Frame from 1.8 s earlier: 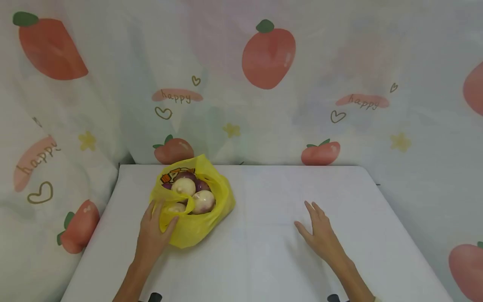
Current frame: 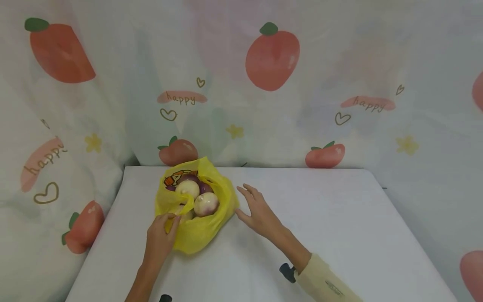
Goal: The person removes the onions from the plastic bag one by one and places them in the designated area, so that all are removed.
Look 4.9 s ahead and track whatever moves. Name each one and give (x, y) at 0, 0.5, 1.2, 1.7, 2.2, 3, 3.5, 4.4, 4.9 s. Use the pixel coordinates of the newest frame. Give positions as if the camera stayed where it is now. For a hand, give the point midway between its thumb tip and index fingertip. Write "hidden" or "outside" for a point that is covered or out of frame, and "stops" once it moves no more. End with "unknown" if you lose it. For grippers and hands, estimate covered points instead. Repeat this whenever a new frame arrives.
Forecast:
white and purple onion: (206, 204) (206, 204) (204, 204) (203, 205) (201, 206) (215, 186) (243, 178) (259, 189) (259, 189)
right hand: (245, 198) (228, 197) (212, 200) (214, 202) (213, 204) (228, 185) (254, 180) (271, 190) (271, 190)

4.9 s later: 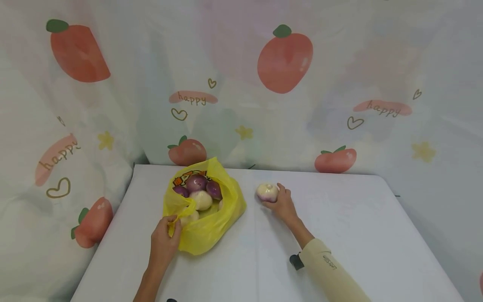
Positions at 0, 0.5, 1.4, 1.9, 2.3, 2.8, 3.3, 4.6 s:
right hand: (280, 193) (275, 184) (236, 187) (216, 198) (208, 207) (207, 217) (202, 220) (201, 217)

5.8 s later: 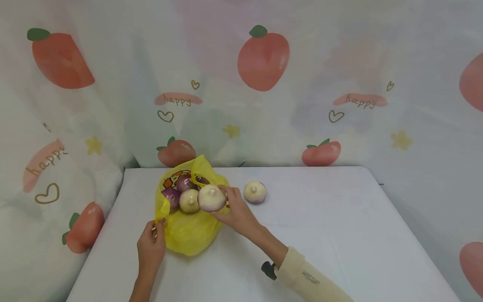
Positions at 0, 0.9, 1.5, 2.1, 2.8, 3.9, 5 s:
white and purple onion: (211, 198) (226, 199) (241, 198) (251, 191) (274, 187) (279, 193) (278, 190)
right hand: (223, 200) (238, 200) (253, 200) (265, 193) (286, 190) (292, 196) (292, 195)

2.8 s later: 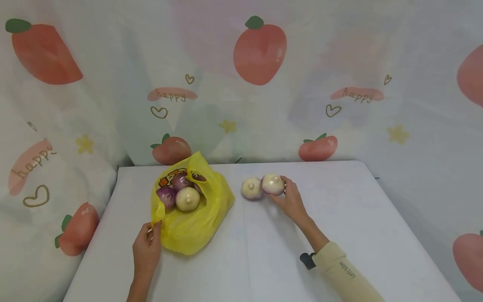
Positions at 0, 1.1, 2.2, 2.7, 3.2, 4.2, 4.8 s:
right hand: (284, 187) (290, 192) (290, 191) (291, 182) (272, 176) (231, 180) (217, 184)

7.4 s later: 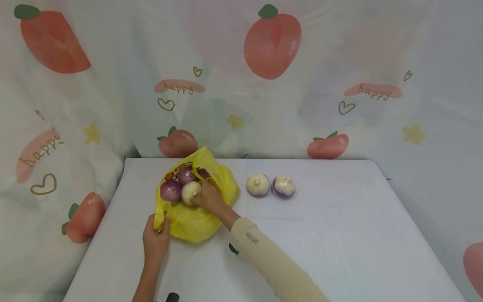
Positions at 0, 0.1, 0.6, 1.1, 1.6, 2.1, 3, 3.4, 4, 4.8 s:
white and purple onion: (192, 193) (192, 193) (191, 194) (192, 195) (192, 197) (197, 194) (206, 193) (211, 198) (217, 202) (239, 197)
right hand: (204, 190) (204, 190) (203, 192) (203, 193) (204, 195) (207, 191) (217, 191) (222, 196) (228, 201) (251, 196)

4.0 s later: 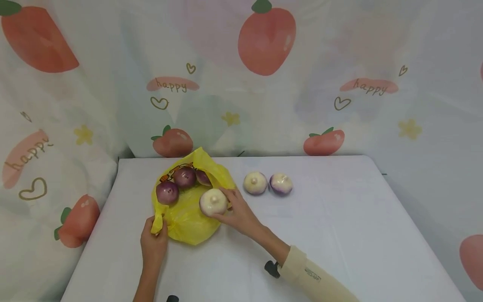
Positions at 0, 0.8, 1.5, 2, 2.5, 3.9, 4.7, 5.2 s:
white and purple onion: (214, 202) (236, 196) (259, 185) (274, 178) (288, 173) (305, 177) (308, 179) (307, 182)
right hand: (225, 201) (247, 195) (271, 184) (286, 178) (300, 173) (316, 176) (319, 178) (320, 181)

